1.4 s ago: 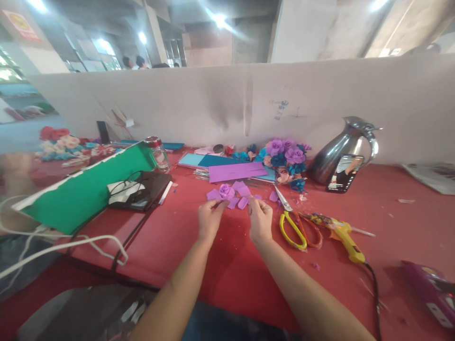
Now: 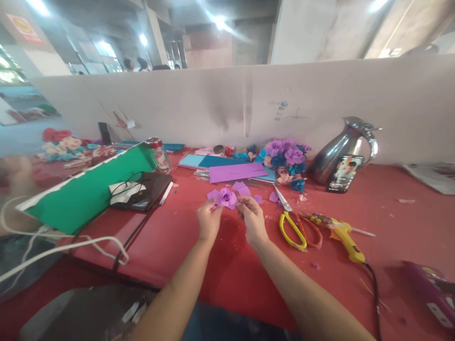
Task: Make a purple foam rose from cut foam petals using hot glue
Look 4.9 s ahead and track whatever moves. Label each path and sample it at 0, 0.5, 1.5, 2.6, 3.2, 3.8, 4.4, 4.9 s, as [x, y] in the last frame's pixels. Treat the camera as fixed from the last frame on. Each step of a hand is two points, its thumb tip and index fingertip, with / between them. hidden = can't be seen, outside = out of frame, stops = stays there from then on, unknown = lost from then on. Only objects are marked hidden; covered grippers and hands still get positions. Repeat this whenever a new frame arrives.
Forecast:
purple foam rose: [227, 198] [226, 192] [215, 191] [227, 191] [228, 191] [229, 190] [229, 191] [224, 190]
yellow hot glue gun: [342, 231] [342, 231] [342, 230] [259, 198] [260, 199] [259, 198] [259, 199] [325, 200]
right hand: [238, 205]/[237, 200] [241, 199]/[241, 212] [336, 234]/[347, 242] [253, 207]/[254, 204] [254, 208]/[255, 204] [255, 207]/[257, 203] [256, 207]/[257, 203] [314, 203]/[317, 210]

